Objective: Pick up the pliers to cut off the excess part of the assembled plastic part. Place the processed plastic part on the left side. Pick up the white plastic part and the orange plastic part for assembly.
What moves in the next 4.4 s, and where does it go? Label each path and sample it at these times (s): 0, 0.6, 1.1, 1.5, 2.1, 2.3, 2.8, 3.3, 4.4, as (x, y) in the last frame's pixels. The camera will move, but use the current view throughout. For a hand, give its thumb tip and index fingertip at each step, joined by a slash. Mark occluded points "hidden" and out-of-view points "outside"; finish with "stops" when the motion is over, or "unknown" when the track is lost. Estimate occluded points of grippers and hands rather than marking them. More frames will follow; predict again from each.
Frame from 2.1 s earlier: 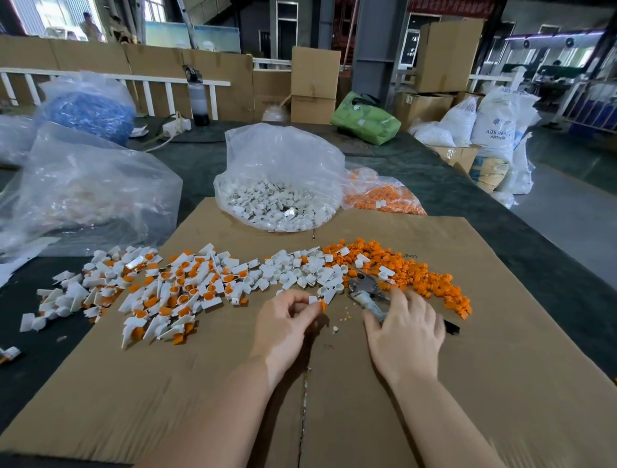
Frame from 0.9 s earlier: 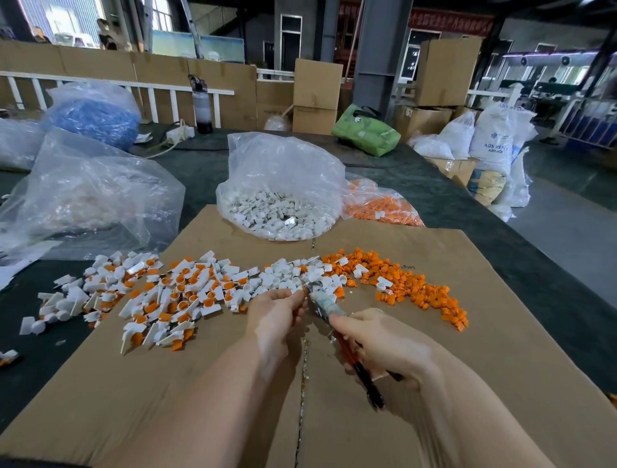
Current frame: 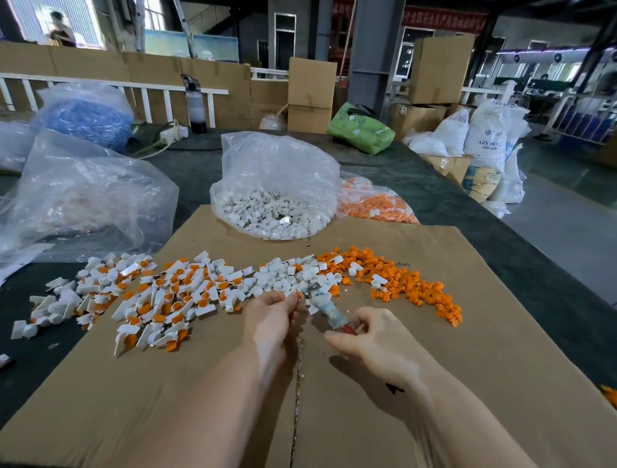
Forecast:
red and black handled pliers: (346, 328) (390, 322) stops
white and orange assembled plastic part: (298, 296) (312, 318) (316, 320) (315, 322) (270, 304) (237, 300) hidden hidden hidden
left hand: (297, 297)/(299, 299) (306, 303)/(318, 300) (321, 328)/(323, 304) (322, 329)/(325, 307) (273, 305)/(273, 291) (235, 307)/(241, 288) (271, 307)/(283, 281) (316, 311)/(317, 307) (303, 310)/(313, 288)
right hand: (322, 330)/(345, 336) (332, 321)/(328, 302) (332, 320)/(323, 312) (322, 327)/(319, 327) (327, 323)/(323, 322) (332, 323)/(323, 324) (375, 306)/(362, 290) (401, 305)/(378, 291) (348, 317)/(334, 311)

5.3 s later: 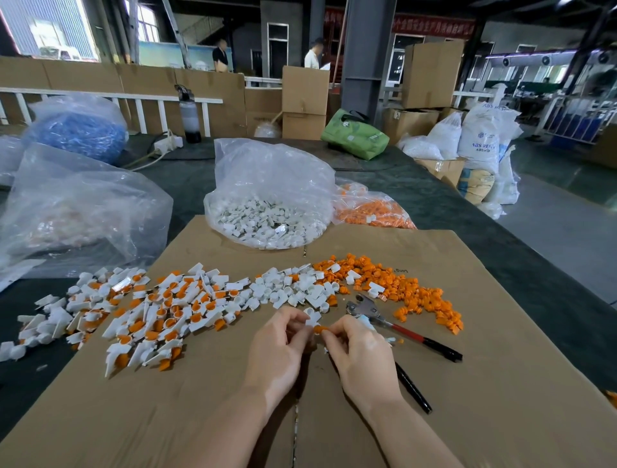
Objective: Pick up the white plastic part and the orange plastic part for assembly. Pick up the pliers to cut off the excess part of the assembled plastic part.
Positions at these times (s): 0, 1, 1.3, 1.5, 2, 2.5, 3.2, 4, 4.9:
red and black handled pliers: (389, 333) (389, 333) (389, 333) (389, 333) (389, 333) (389, 333) (381, 335) (344, 351) (340, 348)
white plastic part: (311, 322) (311, 320) (311, 324) (312, 325) (311, 325) (310, 325) (310, 319) (295, 303) (294, 319)
left hand: (309, 324)/(312, 320) (304, 324)/(311, 313) (309, 326)/(318, 316) (313, 327)/(316, 316) (315, 329)/(315, 318) (316, 328)/(314, 317) (312, 325)/(311, 315) (299, 306)/(296, 300) (298, 325)/(300, 316)
right hand: (321, 327)/(327, 335) (319, 338)/(319, 320) (320, 335)/(311, 316) (320, 335)/(314, 319) (318, 336)/(314, 320) (317, 335)/(312, 320) (371, 335)/(399, 308) (326, 314)/(338, 357) (324, 337)/(345, 364)

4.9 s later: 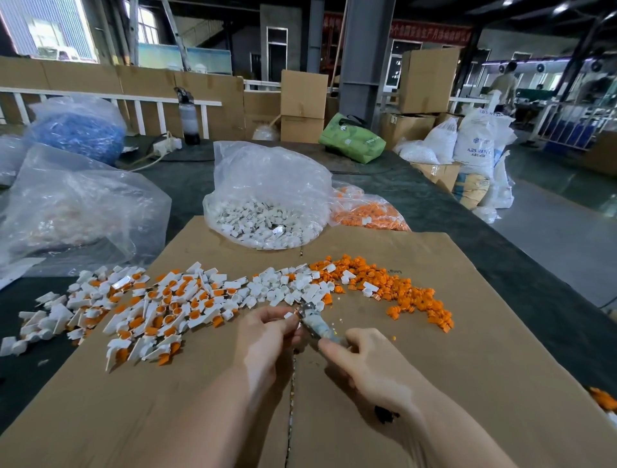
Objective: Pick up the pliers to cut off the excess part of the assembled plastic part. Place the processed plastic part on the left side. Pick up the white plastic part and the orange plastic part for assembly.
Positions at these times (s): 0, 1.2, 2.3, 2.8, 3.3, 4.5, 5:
red and black handled pliers: (333, 341) (381, 328) stops
white plastic part: (290, 316) (310, 330) (227, 310) (222, 317) stops
orange plastic part: hidden (313, 338) hidden (223, 323) stops
orange plastic part: hidden hidden hidden hidden (341, 315) (317, 327) (314, 325)
left hand: (294, 322)/(296, 314) (308, 340)/(317, 315) (240, 317)/(245, 301) (308, 317)/(317, 292) (311, 323)/(317, 308) (313, 324)/(312, 325) (307, 324)/(311, 322)
right hand: (318, 332)/(339, 359) (321, 335)/(316, 334) (404, 317)/(388, 296) (403, 312)/(394, 311) (343, 315)/(333, 300) (317, 326)/(327, 338) (310, 332)/(318, 333)

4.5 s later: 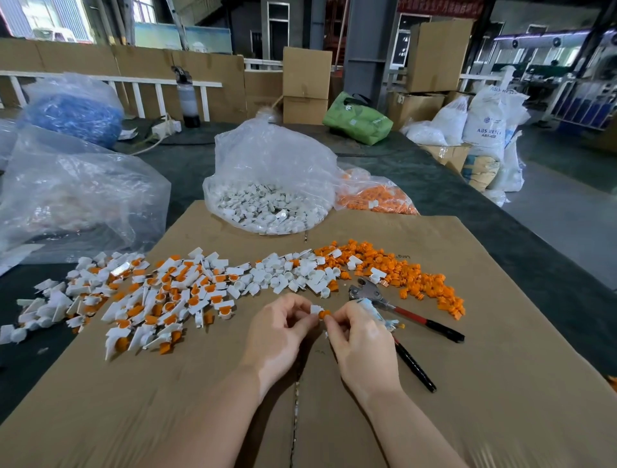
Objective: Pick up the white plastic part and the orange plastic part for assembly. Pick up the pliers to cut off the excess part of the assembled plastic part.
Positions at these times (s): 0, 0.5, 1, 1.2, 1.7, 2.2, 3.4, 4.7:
red and black handled pliers: (392, 317) (392, 317) (392, 317) (392, 317) (392, 317) (380, 315) (341, 330) (389, 319)
white plastic part: (316, 310) (314, 307) (314, 310) (313, 310) (310, 307) (300, 296) (291, 288) (314, 311)
orange plastic part: (323, 315) (320, 313) (321, 316) (320, 316) (318, 313) (307, 300) (299, 287) hidden
left hand: (319, 312)/(318, 313) (313, 311)/(317, 310) (314, 311)/(319, 303) (315, 311)/(319, 303) (316, 308)/(314, 305) (304, 299)/(304, 294) (295, 291)/(295, 287) (313, 314)/(325, 298)
right hand: (323, 314)/(333, 326) (316, 320)/(324, 321) (322, 319)/(314, 301) (322, 319)/(314, 301) (331, 317)/(335, 295) (373, 317)/(392, 301) (334, 336)/(336, 330) (320, 315)/(314, 314)

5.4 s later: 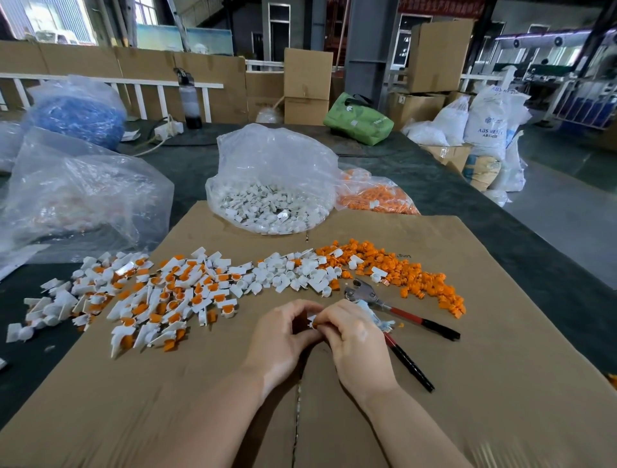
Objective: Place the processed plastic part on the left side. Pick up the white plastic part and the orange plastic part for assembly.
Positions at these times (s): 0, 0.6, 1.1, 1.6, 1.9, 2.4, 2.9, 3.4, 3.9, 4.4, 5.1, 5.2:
orange plastic part: (315, 325) hidden hidden (243, 299) stops
white plastic part: hidden hidden hidden hidden (300, 313) (311, 317) (316, 307) (317, 307) (321, 314) (321, 315) (319, 311) (315, 306)
left hand: (326, 327)/(330, 306) (260, 300)/(254, 282) (279, 299)/(276, 274) (303, 296)/(299, 276) (303, 304)/(300, 292) (320, 313)/(315, 302) (318, 305)/(319, 306) (314, 310)/(318, 311) (319, 317)/(322, 317) (320, 316)/(322, 320) (316, 314)/(320, 318) (312, 311)/(316, 312)
right hand: (321, 325)/(315, 324) (393, 297)/(381, 286) (414, 301)/(405, 302) (353, 308)/(337, 279) (342, 310)/(328, 301) (340, 317)/(334, 317) (336, 310)/(335, 309) (330, 310)/(335, 320) (325, 318)/(336, 332) (324, 318)/(337, 331) (323, 318)/(330, 329) (322, 316)/(324, 322)

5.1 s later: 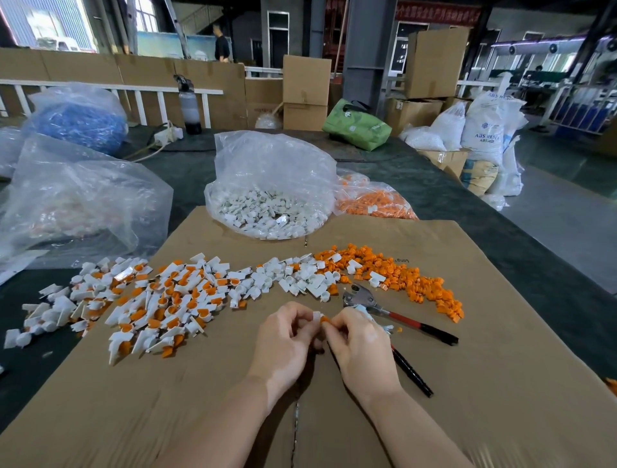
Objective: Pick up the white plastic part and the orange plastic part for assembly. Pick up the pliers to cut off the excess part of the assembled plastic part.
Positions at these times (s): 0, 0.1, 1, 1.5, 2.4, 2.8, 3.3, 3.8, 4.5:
white plastic part: (317, 317) (314, 311) (334, 329) (299, 308) (310, 315) (309, 315) (313, 312) (319, 318) (314, 314)
orange plastic part: (325, 319) (322, 315) (339, 314) (317, 343) (308, 363) stops
orange plastic part: hidden hidden hidden hidden (407, 288) (362, 291) (323, 315) stops
left hand: (315, 319)/(318, 323) (310, 316)/(314, 317) (329, 324)/(340, 308) (296, 307)/(303, 294) (304, 307)/(311, 297) (306, 310)/(313, 300) (311, 311)/(315, 305) (318, 318)/(323, 318) (313, 315)/(322, 307)
right hand: (321, 323)/(328, 334) (321, 321)/(322, 328) (346, 308)/(336, 315) (321, 330)/(320, 339) (419, 299)/(406, 290) (373, 296)/(358, 264) (327, 314)/(328, 317) (324, 322)/(330, 333) (322, 323)/(314, 306)

